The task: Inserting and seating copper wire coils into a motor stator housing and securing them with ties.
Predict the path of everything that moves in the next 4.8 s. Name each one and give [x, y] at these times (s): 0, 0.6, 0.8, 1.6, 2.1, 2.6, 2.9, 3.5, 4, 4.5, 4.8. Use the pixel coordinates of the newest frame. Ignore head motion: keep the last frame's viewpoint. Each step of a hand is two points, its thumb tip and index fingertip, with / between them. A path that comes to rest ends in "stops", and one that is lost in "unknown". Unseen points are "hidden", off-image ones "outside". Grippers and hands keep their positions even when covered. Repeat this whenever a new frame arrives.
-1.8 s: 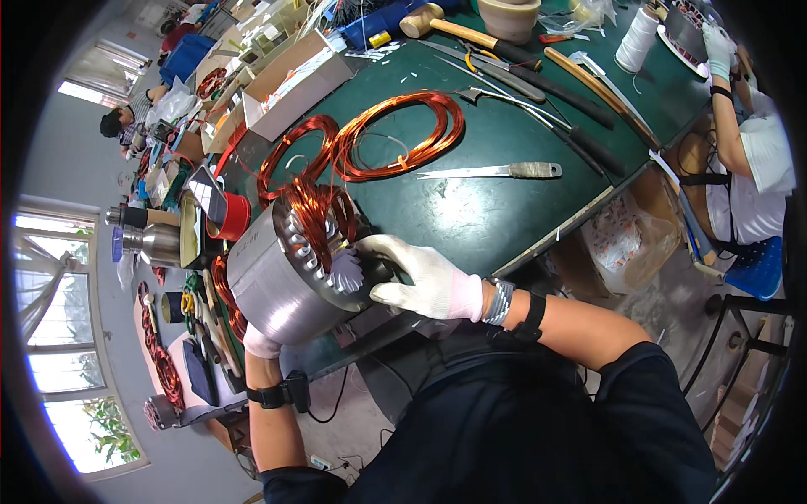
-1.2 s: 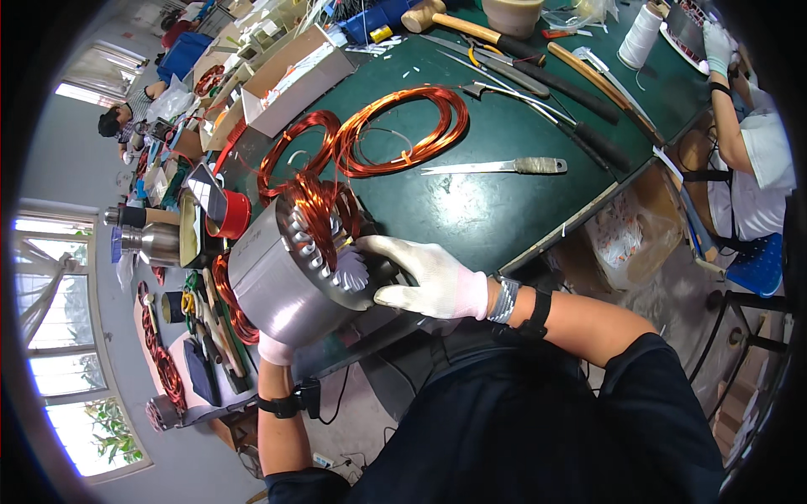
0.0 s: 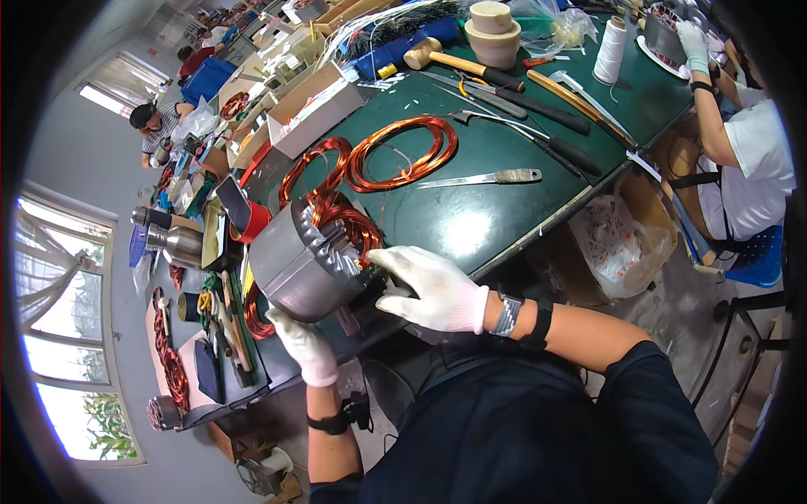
slim wooden-handled hammer: [579, 103] [579, 103] [571, 101] [410, 267] [268, 310] [275, 304] [279, 306] [305, 308] [281, 312] [430, 251] [377, 221]
wooden mallet: [455, 62] [455, 62] [455, 62] [455, 62] [455, 62] [442, 52] [463, 6] [356, 296] [395, 322] [556, 192] [449, 224]
left hand: [285, 311]/[268, 291] [314, 326]/[312, 317] [377, 332]/[347, 315] [423, 335]/[411, 303] [301, 338]/[287, 334] [309, 333]/[295, 326] [303, 354]/[286, 340] [317, 335]/[305, 338] [300, 354]/[296, 357] [452, 305]/[447, 281] [483, 250]/[481, 240]
right hand: [383, 308]/[371, 255] [487, 178]/[480, 155] [577, 114]/[584, 106] [429, 306]/[418, 279] [498, 64]/[511, 66] [476, 49]/[481, 42] [522, 55]/[519, 46] [409, 319]/[405, 298] [422, 338]/[429, 321] [519, 293]/[519, 273] [500, 274]/[499, 246]

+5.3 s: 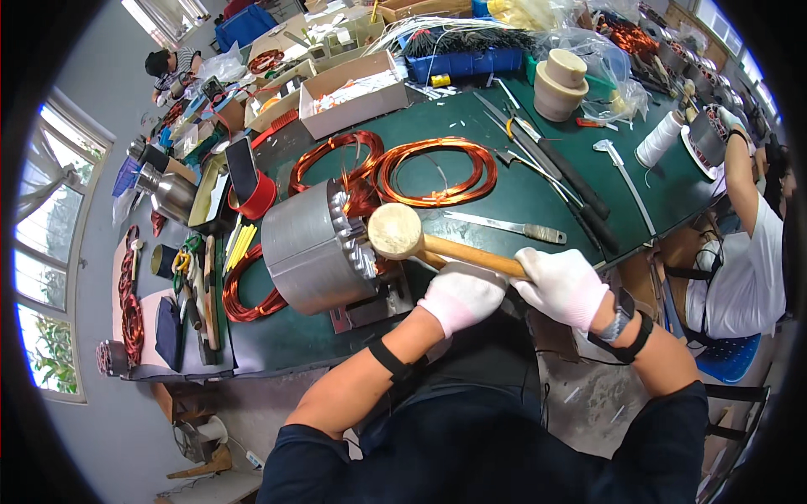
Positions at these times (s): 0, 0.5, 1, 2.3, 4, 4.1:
slim wooden-handled hammer: [430, 258] [426, 319] [197, 298] [203, 266] stops
wooden mallet: [435, 244] [533, 175] [568, 165] stops
bundle of copper wire coils: [252, 285] [252, 285] [252, 285] [164, 307] [517, 228] [517, 228]
left hand: [493, 285]/[486, 286] [451, 383]/[420, 371] [181, 333]/[195, 322] [129, 328]/[120, 318] [441, 310]/[445, 287] [443, 311]/[448, 288]
right hand: [519, 284]/[528, 265] [575, 242]/[585, 226] [517, 246]/[511, 229] [425, 201]/[422, 184] [432, 248]/[427, 240] [431, 250]/[425, 242]

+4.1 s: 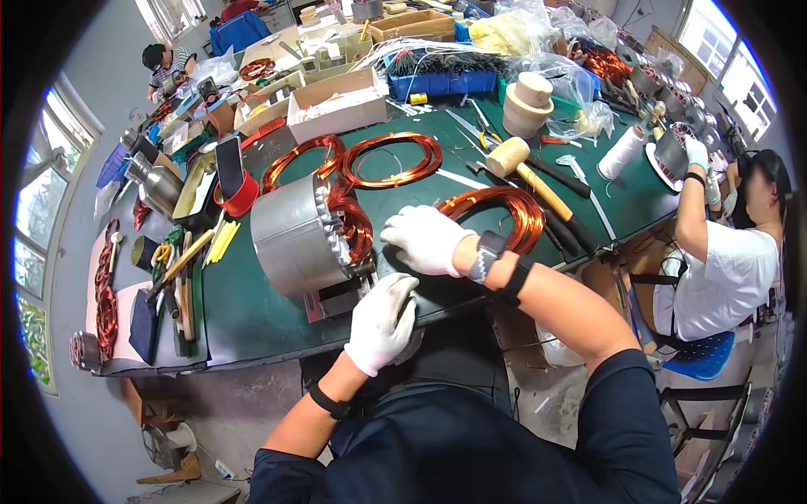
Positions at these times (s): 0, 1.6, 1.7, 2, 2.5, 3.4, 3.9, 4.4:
left hand: [411, 304]/[416, 281] [408, 300]/[409, 294] [408, 300]/[409, 294] [406, 304]/[410, 299] [407, 298]/[411, 293] [268, 319]/[261, 302] [283, 272]/[277, 257] [288, 269]/[279, 254]
right hand: [401, 251]/[396, 243] [433, 307]/[433, 300] [435, 308]/[434, 300] [450, 319]/[447, 308] [559, 292]/[554, 291] [338, 187]/[337, 194] [371, 218]/[379, 218] [357, 230]/[367, 219]

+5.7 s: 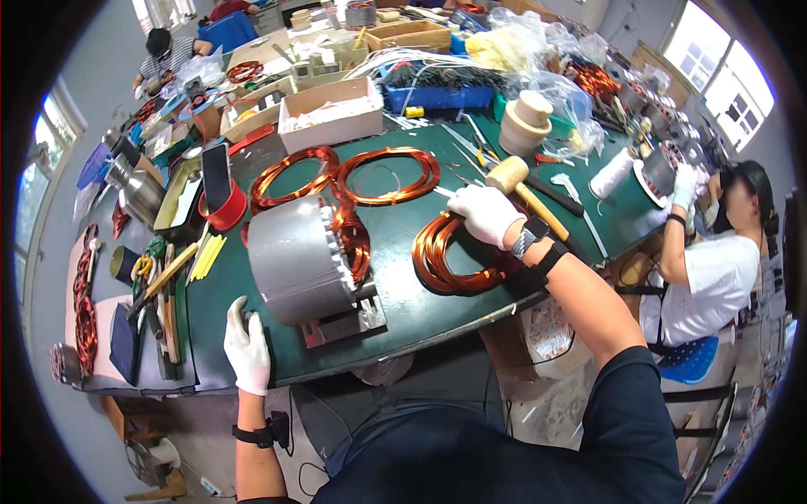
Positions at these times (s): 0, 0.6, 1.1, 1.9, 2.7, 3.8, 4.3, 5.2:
bundle of copper wire coils: [464, 251] [416, 217] [429, 242] [411, 222] [454, 253] [469, 252] [481, 256] [478, 255]
left hand: [252, 315]/[244, 299] [250, 321]/[246, 306] [251, 321]/[250, 309] [251, 319]/[252, 311] [411, 349]/[403, 318] [416, 276]/[416, 284] [409, 279]/[420, 280] [411, 283]/[407, 282]
right hand: [462, 212]/[457, 211] [458, 201]/[454, 200] [476, 262]/[473, 259] [403, 199]/[404, 183] [483, 221]/[475, 209] [495, 217]/[482, 210] [511, 206]/[498, 223] [516, 218]/[503, 209]

